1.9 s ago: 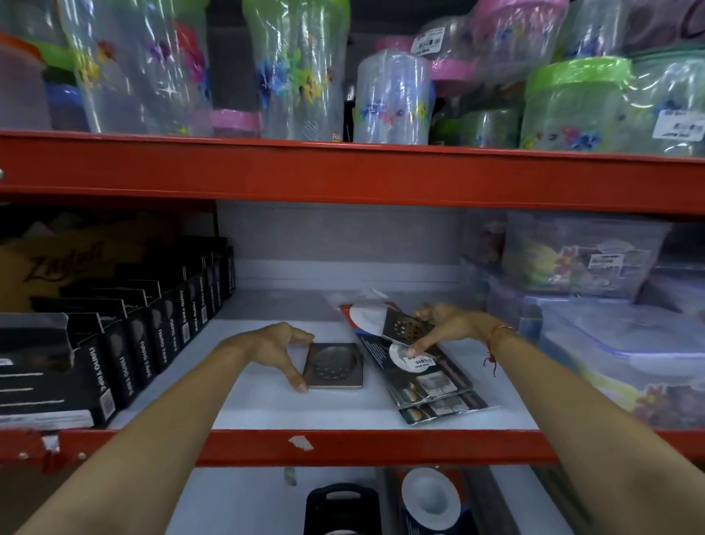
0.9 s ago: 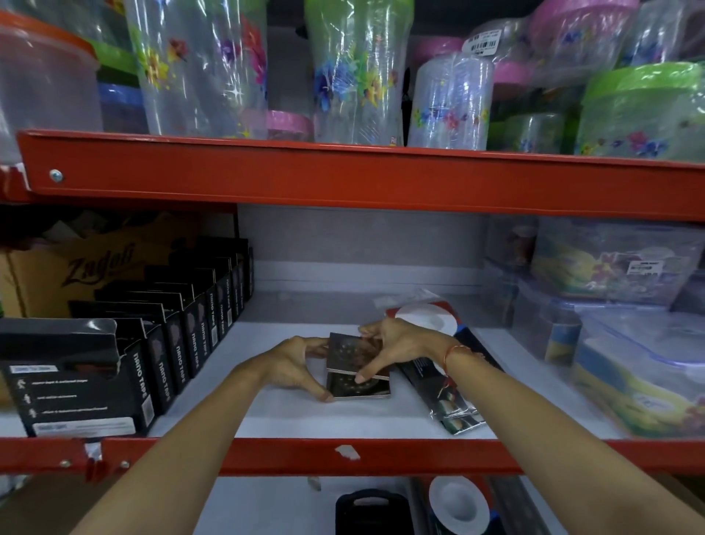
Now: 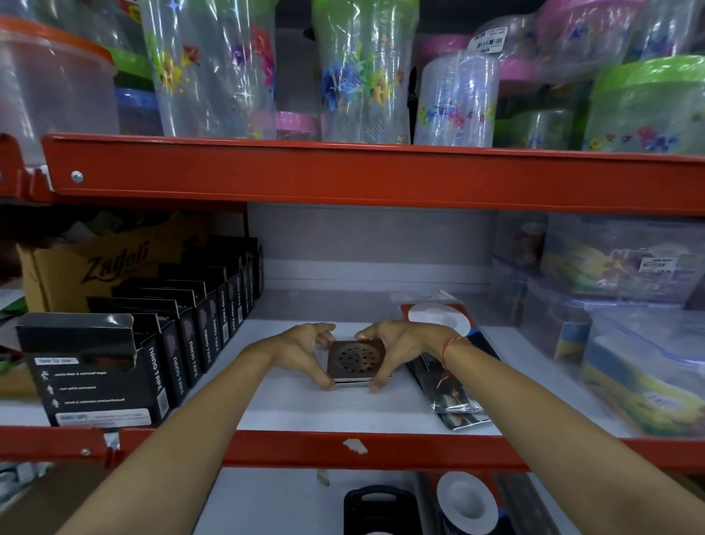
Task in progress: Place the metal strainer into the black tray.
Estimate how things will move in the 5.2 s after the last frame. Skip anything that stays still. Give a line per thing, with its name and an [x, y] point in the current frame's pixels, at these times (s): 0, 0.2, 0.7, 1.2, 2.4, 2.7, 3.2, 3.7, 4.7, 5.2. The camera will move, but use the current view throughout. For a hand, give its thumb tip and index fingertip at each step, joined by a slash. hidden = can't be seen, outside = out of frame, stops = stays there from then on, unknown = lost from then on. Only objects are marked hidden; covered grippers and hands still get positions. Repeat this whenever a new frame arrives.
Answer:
square metal drain strainer: [356, 359] [346, 366] [346, 371] [344, 372] [344, 372] [344, 372] [344, 372] [346, 373] outside outside
packaged white funnel set: [452, 355] [452, 355] [452, 355] [459, 356] [478, 355] [480, 357] [474, 365] stops
left hand: [332, 391]/[329, 330] [323, 395]/[321, 345] [342, 383]/[326, 339] [437, 344]/[406, 339] [440, 364]/[426, 332] [430, 367]/[413, 337] [318, 400]/[306, 370] [308, 396]/[304, 372] [305, 404]/[303, 377] [305, 405]/[311, 369]
right hand: [371, 390]/[362, 355] [364, 397]/[363, 368] [360, 390]/[354, 359] [464, 347]/[468, 330] [489, 350]/[493, 336] [477, 353]/[477, 332] [372, 389]/[370, 354] [345, 396]/[348, 360] outside/[376, 522] outside/[372, 523]

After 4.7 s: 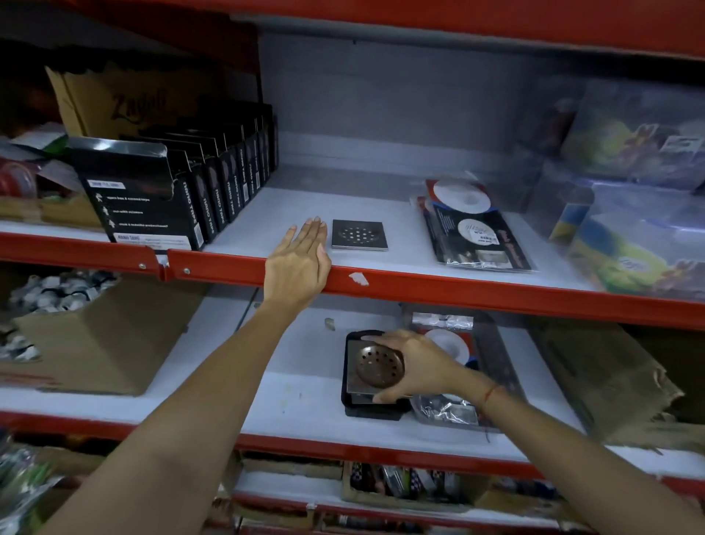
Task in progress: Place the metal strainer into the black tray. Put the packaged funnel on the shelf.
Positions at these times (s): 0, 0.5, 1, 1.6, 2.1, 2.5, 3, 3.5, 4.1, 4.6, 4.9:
square metal drain strainer: [359, 235] [359, 235] [359, 235] [358, 232] [367, 233] [394, 281] [375, 362] [370, 385] stops
square metal drain strainer: [376, 366] [366, 378] [371, 369] stops
left hand: [319, 243]/[318, 227] [319, 243]/[325, 217] [318, 243]/[327, 218] [319, 241]/[325, 220] [319, 243]/[325, 218] [322, 245]/[325, 232] [319, 242]/[324, 230] [319, 244]/[328, 228] [335, 237]/[336, 231] [423, 208]/[427, 214] [438, 210]/[435, 212]
right hand: [372, 401]/[371, 338] [369, 396]/[368, 353] [360, 368]/[357, 348] [361, 241]/[356, 220] [365, 248]/[367, 218] [398, 315]/[380, 256] [376, 389]/[371, 335] [374, 406]/[369, 362] [409, 309]/[399, 292] [511, 201]/[508, 207] [503, 213]/[507, 208]

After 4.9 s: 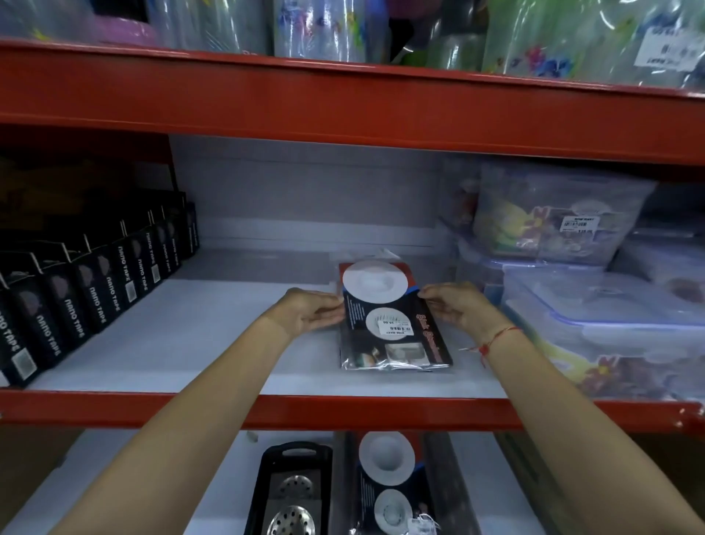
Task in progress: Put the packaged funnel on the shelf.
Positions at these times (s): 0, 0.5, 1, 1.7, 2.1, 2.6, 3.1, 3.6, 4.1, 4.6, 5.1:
packaged white funnel set: [386, 312] [396, 407] outside outside outside outside stops
packaged white funnel set: hidden hidden [377, 323] [377, 323] [377, 323] [377, 323] [377, 323] [376, 323] [398, 358] outside outside
left hand: [342, 303]/[343, 303] [331, 376]/[337, 366] outside [343, 497]/[361, 525] [340, 484]/[352, 522] [387, 467]/[397, 457] [323, 312]/[327, 312] [339, 319]/[333, 314] [347, 347]/[347, 326] [358, 524]/[369, 460] outside
right hand: [418, 299]/[420, 294] [444, 372]/[444, 347] outside outside [457, 493]/[450, 508] [479, 426]/[444, 429] [437, 306]/[433, 319] [423, 320]/[423, 317] [455, 354]/[450, 332] [536, 520]/[514, 462] outside

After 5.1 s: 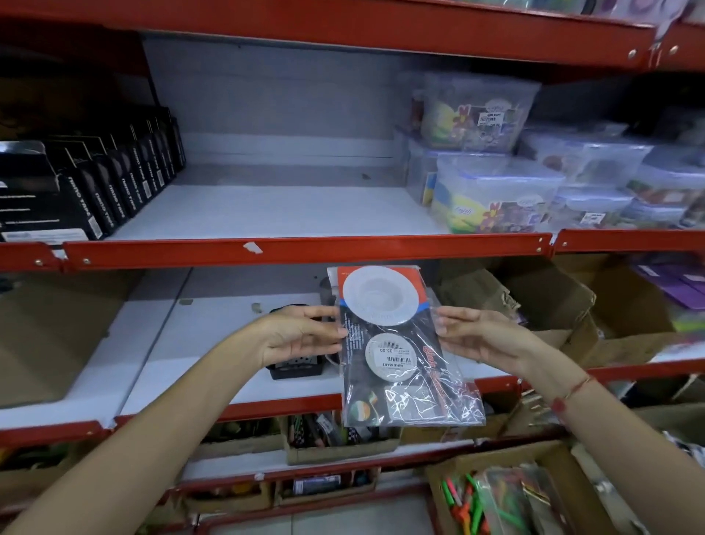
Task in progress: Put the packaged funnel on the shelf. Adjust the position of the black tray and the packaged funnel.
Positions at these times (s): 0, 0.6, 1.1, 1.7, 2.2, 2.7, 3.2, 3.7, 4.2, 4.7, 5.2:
packaged white funnel set: [392, 344] [377, 325] [371, 325] [368, 320] [368, 320] [368, 320] [368, 320] [368, 320] [369, 322] [364, 329] [364, 334]
left hand: [343, 337]/[348, 316] [344, 314]/[347, 315] [334, 312]/[338, 320] [288, 350]/[291, 337] [286, 366]/[283, 334] [283, 364]/[281, 342] [277, 359]/[281, 344] [314, 336]/[307, 315] [369, 372]/[370, 325] [351, 356]/[350, 350] [356, 355]/[352, 357]
right hand: [442, 333]/[431, 313] [415, 324]/[410, 315] [404, 321]/[400, 317] [312, 344]/[315, 351] [295, 356]/[300, 325] [307, 364]/[299, 332] [310, 357]/[297, 328] [316, 339]/[320, 298] [380, 376]/[367, 321] [368, 367]/[363, 348] [371, 338]/[366, 350]

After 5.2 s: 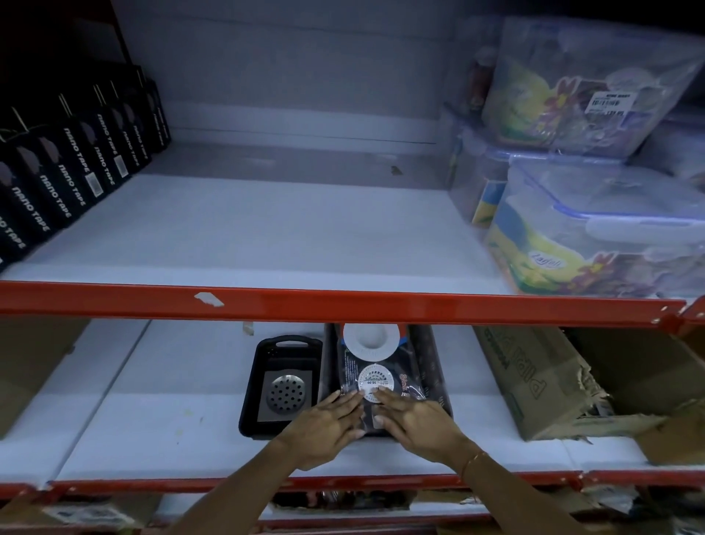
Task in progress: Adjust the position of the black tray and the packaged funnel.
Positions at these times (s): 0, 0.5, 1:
black plastic tray: [282, 386] [282, 388] [269, 442]
grey plastic tray: [386, 377] [384, 380] [384, 422]
left hand: [358, 429]/[356, 419] [305, 436]/[296, 433] outside/[287, 455]
right hand: [380, 414]/[373, 419] [356, 435]/[351, 425] [353, 523]/[348, 476]

